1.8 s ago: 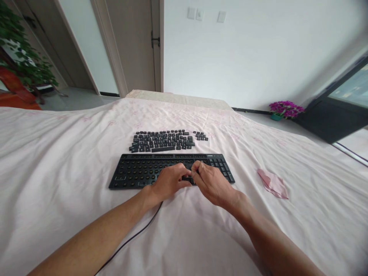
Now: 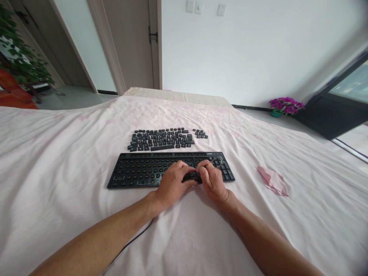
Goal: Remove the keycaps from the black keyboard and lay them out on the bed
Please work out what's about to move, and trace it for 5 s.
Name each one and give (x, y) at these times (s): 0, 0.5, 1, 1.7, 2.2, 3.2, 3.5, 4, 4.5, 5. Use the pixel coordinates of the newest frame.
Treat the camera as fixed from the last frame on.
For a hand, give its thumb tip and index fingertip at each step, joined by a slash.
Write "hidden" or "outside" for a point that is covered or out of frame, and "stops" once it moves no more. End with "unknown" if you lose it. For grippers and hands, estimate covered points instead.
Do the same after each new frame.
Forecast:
wire keycap puller: (191, 176) (178, 156) (173, 151) (175, 152) (189, 160) (227, 151) (227, 153) (219, 158) (209, 166) (208, 170)
left hand: (195, 182)/(196, 174) (181, 163)/(182, 160) (178, 160)/(179, 158) (179, 161)/(179, 159) (189, 166)/(188, 166) (187, 161)/(190, 158) (174, 157)/(175, 151) (175, 160)/(176, 154) (194, 172)/(198, 170) (198, 175)/(201, 171)
right hand: (199, 167)/(197, 172) (195, 178)/(195, 178) (200, 146)/(199, 148) (198, 145)/(198, 145) (189, 165)/(185, 156) (227, 150)/(220, 151) (230, 149)/(223, 150) (216, 158)/(212, 162) (206, 166)/(205, 171) (204, 171)/(202, 175)

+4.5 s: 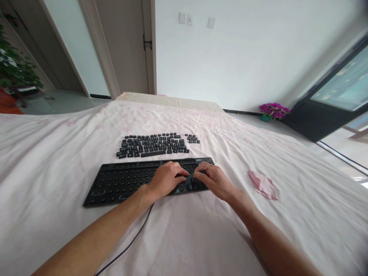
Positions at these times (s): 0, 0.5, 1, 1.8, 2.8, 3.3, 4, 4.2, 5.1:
wire keycap puller: (198, 172) (198, 176) (199, 176) (200, 176) (199, 172) (186, 158) (173, 151) (171, 152) (175, 153)
left hand: (185, 179)/(189, 176) (188, 181)/(191, 178) (191, 182)/(194, 180) (189, 182)/(194, 179) (197, 176)/(194, 177) (190, 166)/(188, 167) (181, 159)/(180, 158) stops
right hand: (196, 173)/(194, 178) (194, 177)/(192, 182) (196, 177)/(194, 181) (197, 177)/(194, 182) (196, 173)/(194, 177) (193, 170)/(190, 164) (183, 186)/(179, 185) (189, 174)/(184, 174) (203, 149)/(204, 150)

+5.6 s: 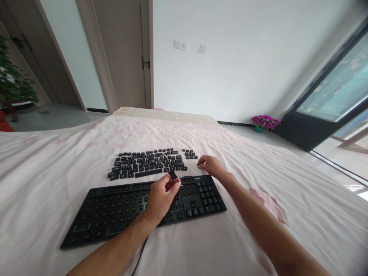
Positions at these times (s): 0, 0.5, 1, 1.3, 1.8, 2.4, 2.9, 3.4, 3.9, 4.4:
wire keycap puller: (173, 174) (173, 175) (174, 176) (183, 182) (200, 199) (189, 210) (190, 212) (191, 208) (184, 194) (170, 176)
left hand: (180, 183)/(179, 183) (180, 183)/(179, 183) (180, 184)/(179, 184) (183, 190)/(183, 189) (185, 212)/(192, 202) (187, 217)/(192, 215) (192, 219)/(191, 216) (195, 217)/(190, 216) (189, 199)/(188, 200) (177, 184)/(179, 185)
right hand: (200, 166)/(199, 165) (197, 162)/(194, 161) (195, 160)/(193, 159) (184, 183)/(180, 176) (202, 194)/(195, 200) (194, 210)/(189, 216) (190, 214)/(186, 217) (194, 211)/(189, 215) (197, 197)/(188, 190) (184, 203)/(179, 197)

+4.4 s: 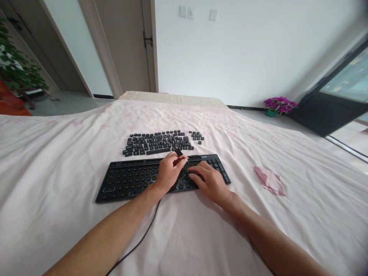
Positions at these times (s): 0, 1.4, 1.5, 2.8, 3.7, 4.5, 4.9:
wire keycap puller: (179, 153) (179, 153) (180, 154) (205, 174) (206, 177) (206, 179) (203, 171)
left hand: (186, 159)/(187, 160) (186, 159)/(187, 160) (186, 160)/(188, 161) (199, 185)/(200, 180) (201, 187)/(203, 183) (208, 186)/(203, 186) (205, 179)/(204, 179)
right hand: (192, 174)/(188, 170) (201, 144)/(198, 143) (201, 142)/(198, 142) (206, 172)/(201, 179) (209, 175)/(206, 182) (210, 181)/(206, 186) (209, 171)/(204, 175)

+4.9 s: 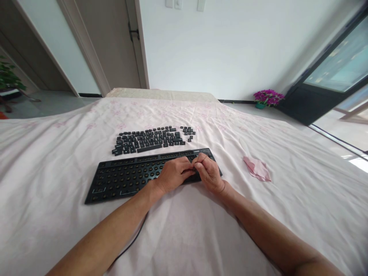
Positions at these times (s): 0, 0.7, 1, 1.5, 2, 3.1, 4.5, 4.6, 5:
wire keycap puller: (193, 164) (182, 153) (181, 155) (173, 148) (173, 148) (174, 149) (204, 163) (204, 162) (202, 165)
left hand: (195, 172)/(195, 172) (187, 158)/(188, 159) (183, 157)/(185, 157) (178, 152)/(178, 153) (178, 152)/(179, 153) (178, 153)/(179, 155) (192, 175)/(195, 172) stops
right hand: (197, 163)/(193, 167) (187, 163)/(185, 160) (191, 165)/(187, 160) (199, 140)/(198, 139) (197, 140)/(196, 139) (197, 141)/(194, 139) (206, 159)/(203, 166) (206, 159)/(204, 164) (205, 163)/(202, 169)

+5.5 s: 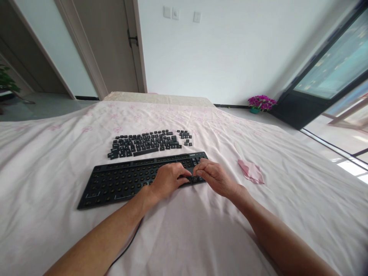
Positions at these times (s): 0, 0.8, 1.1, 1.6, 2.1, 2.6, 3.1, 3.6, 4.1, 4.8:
wire keycap puller: (196, 172) (196, 172) (199, 170) (186, 158) (188, 170) (166, 154) (167, 155) (167, 156) (173, 152) (201, 150)
left hand: (188, 180)/(191, 178) (196, 181)/(196, 180) (200, 179)/(199, 180) (191, 166)/(192, 166) (190, 169)/(194, 166) (171, 152)/(174, 153) (171, 155)/(172, 157) (171, 155)/(172, 157) (175, 155)/(173, 157) (193, 158)/(194, 153)
right hand: (198, 172)/(194, 178) (196, 173)/(195, 178) (200, 171)/(197, 176) (193, 169)/(190, 163) (193, 168)/(188, 166) (195, 146)/(192, 144) (196, 140)/(195, 140) (194, 141)/(194, 143) (190, 147)/(185, 137) (203, 145)/(201, 148)

